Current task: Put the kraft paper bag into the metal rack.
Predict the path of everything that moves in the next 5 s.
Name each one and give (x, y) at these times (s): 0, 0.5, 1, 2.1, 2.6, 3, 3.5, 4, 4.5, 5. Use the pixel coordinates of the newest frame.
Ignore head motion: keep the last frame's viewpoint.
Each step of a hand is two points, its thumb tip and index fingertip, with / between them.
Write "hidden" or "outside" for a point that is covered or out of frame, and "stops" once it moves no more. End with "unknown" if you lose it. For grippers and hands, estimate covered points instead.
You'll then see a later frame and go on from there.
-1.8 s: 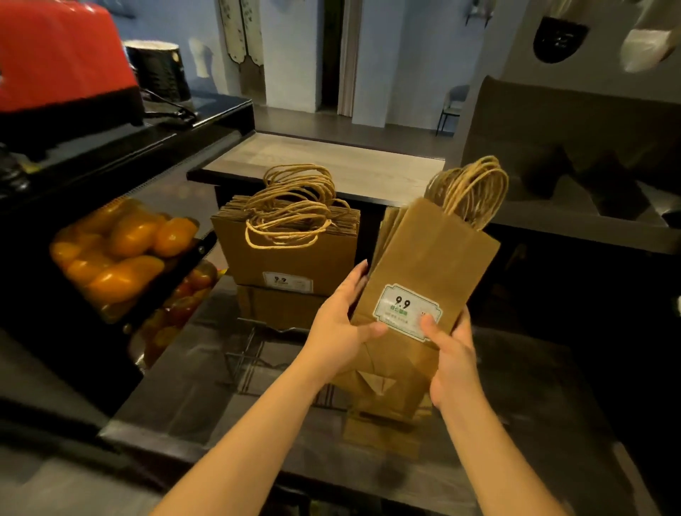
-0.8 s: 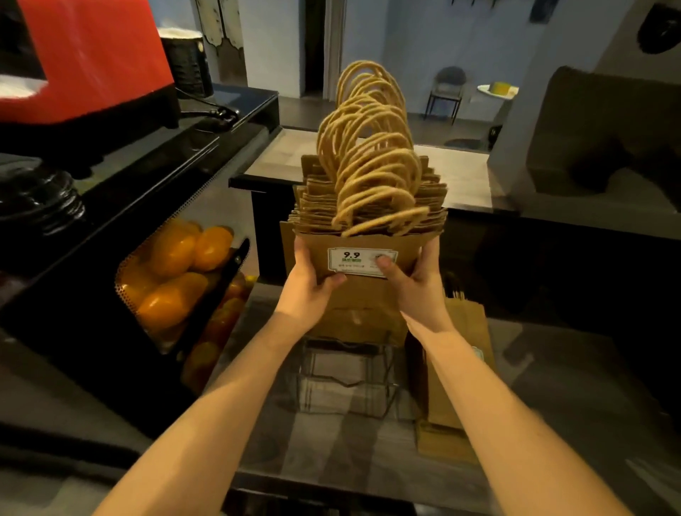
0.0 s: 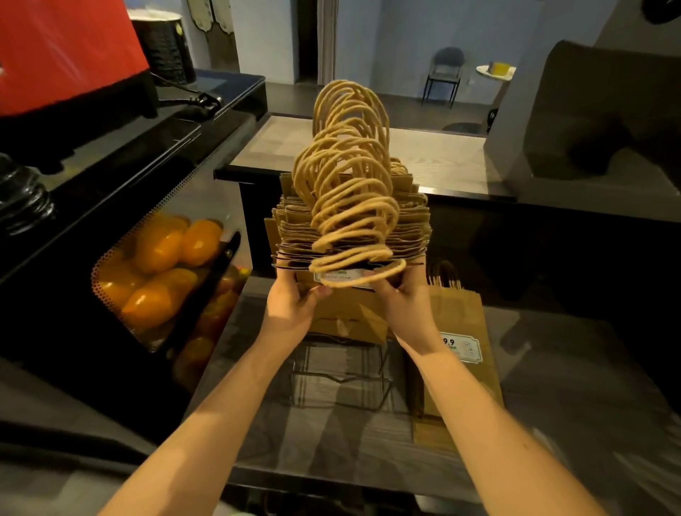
bundle of kraft paper bags: (353, 250) (351, 258) (343, 253) (357, 310) stops
bundle of kraft paper bags: (458, 351) (458, 351) (458, 351) (458, 351) (458, 351) (458, 351) (458, 351) (453, 354) (457, 357) (475, 349)
left hand: (326, 287)/(307, 255) (326, 281)/(289, 238) (327, 276)/(281, 240) (347, 319)/(311, 283) (346, 319)/(298, 274) (407, 339)/(407, 282) (452, 354)/(436, 306) (444, 346)/(419, 352) (450, 359)/(418, 345) (452, 356)/(441, 325)
right hand: (367, 274)/(387, 241) (355, 322)/(407, 247) (366, 301)/(403, 228) (367, 320)/(389, 285) (384, 331)/(394, 281) (461, 347)/(460, 319) (484, 366)/(488, 338) (466, 359)/(466, 354) (468, 365)/(471, 356) (485, 370)/(495, 351)

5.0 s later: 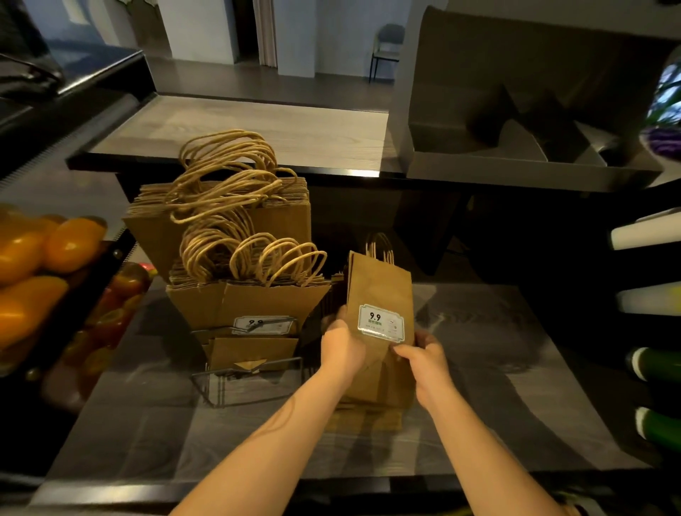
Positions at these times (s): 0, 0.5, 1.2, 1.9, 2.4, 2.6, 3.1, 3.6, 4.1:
bundle of kraft paper bags: (380, 328) (398, 298) (341, 260) (266, 276) (258, 278) (258, 278) (259, 274) (258, 286) (261, 296)
left hand: (355, 338)/(348, 308) (361, 327)/(356, 280) (234, 276)/(255, 302) (196, 306)/(202, 312) (200, 337)/(187, 338) (237, 358)/(239, 368) (216, 364)/(230, 346) (221, 366)/(232, 343) (227, 362)/(231, 361)
right hand: (391, 347)/(403, 328) (387, 333)/(400, 305) (329, 292)/(340, 259) (266, 303)/(272, 274) (260, 301)/(281, 272) (258, 299)/(277, 271) (263, 296)/(268, 273) (263, 307)/(264, 283) (269, 318)/(264, 291)

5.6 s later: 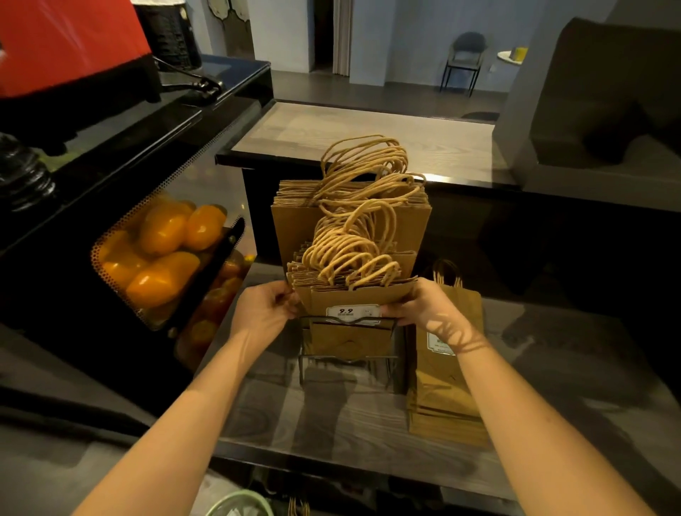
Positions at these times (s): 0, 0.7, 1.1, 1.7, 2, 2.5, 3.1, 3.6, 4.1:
bundle of kraft paper bags: (353, 305) (355, 306) (355, 307) (360, 303) (361, 303) (363, 302) (365, 298) (367, 289) (370, 296)
left hand: (294, 298)/(307, 294) (301, 299)/(306, 297) (294, 320)/(305, 332) (303, 315)/(319, 331) (299, 314)/(317, 323) (310, 322)/(311, 326) (310, 322)/(302, 328) (309, 320)/(305, 323) (311, 321)/(316, 325)
right hand: (378, 312)/(377, 300) (382, 309)/(377, 298) (384, 311)/(377, 299) (390, 301)/(384, 290) (390, 301)/(386, 290) (394, 298)/(387, 290) (396, 294)/(390, 287) (394, 285)/(391, 282) (385, 305)/(383, 293)

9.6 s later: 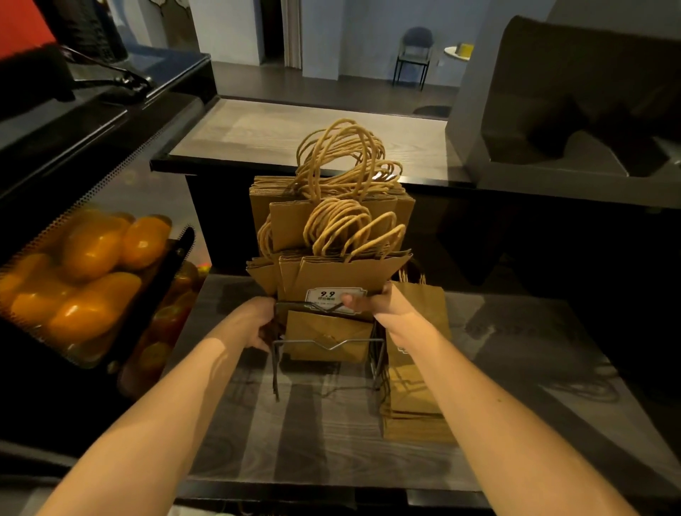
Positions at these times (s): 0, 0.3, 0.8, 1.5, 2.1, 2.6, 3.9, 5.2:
bundle of kraft paper bags: (335, 295) (336, 296) (333, 292) (334, 288) (331, 292) (329, 308) (335, 352) (328, 368)
left hand: (287, 307)/(292, 320) (287, 316)/(289, 322) (283, 316)/(286, 323) (284, 290)/(309, 300) (294, 296)/(308, 304) (296, 305)/(304, 304) (278, 329)/(301, 332) (440, 398)/(423, 352)
right hand: (337, 295)/(346, 275) (338, 296)/(344, 281) (332, 291)/(343, 274) (334, 282)/(347, 279) (338, 298)/(343, 283) (333, 313)/(339, 295) (358, 355)/(360, 332) (456, 368)/(461, 344)

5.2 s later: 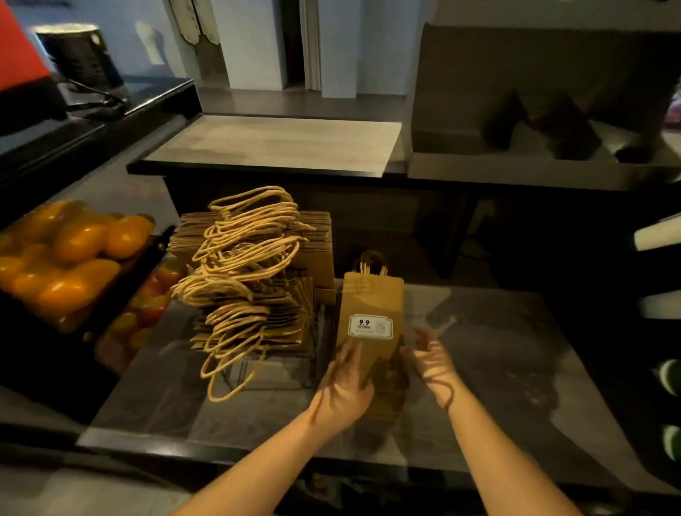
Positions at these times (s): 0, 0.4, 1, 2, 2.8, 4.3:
bundle of kraft paper bags: (255, 335) (255, 335) (255, 335) (255, 335) (216, 274) (196, 281)
bundle of kraft paper bags: (370, 338) (370, 340) (394, 351) (399, 331) (326, 279) (279, 307)
left hand: (373, 375)/(362, 332) (362, 343)/(333, 340) (388, 370)/(354, 339) (373, 370)/(346, 312) (275, 304)/(267, 254) (204, 336)/(211, 310)
right hand: (399, 351)/(411, 330) (385, 341)/(385, 344) (395, 375)/(405, 353) (384, 369)/(404, 332) (314, 315)/(342, 272) (275, 340)/(292, 309)

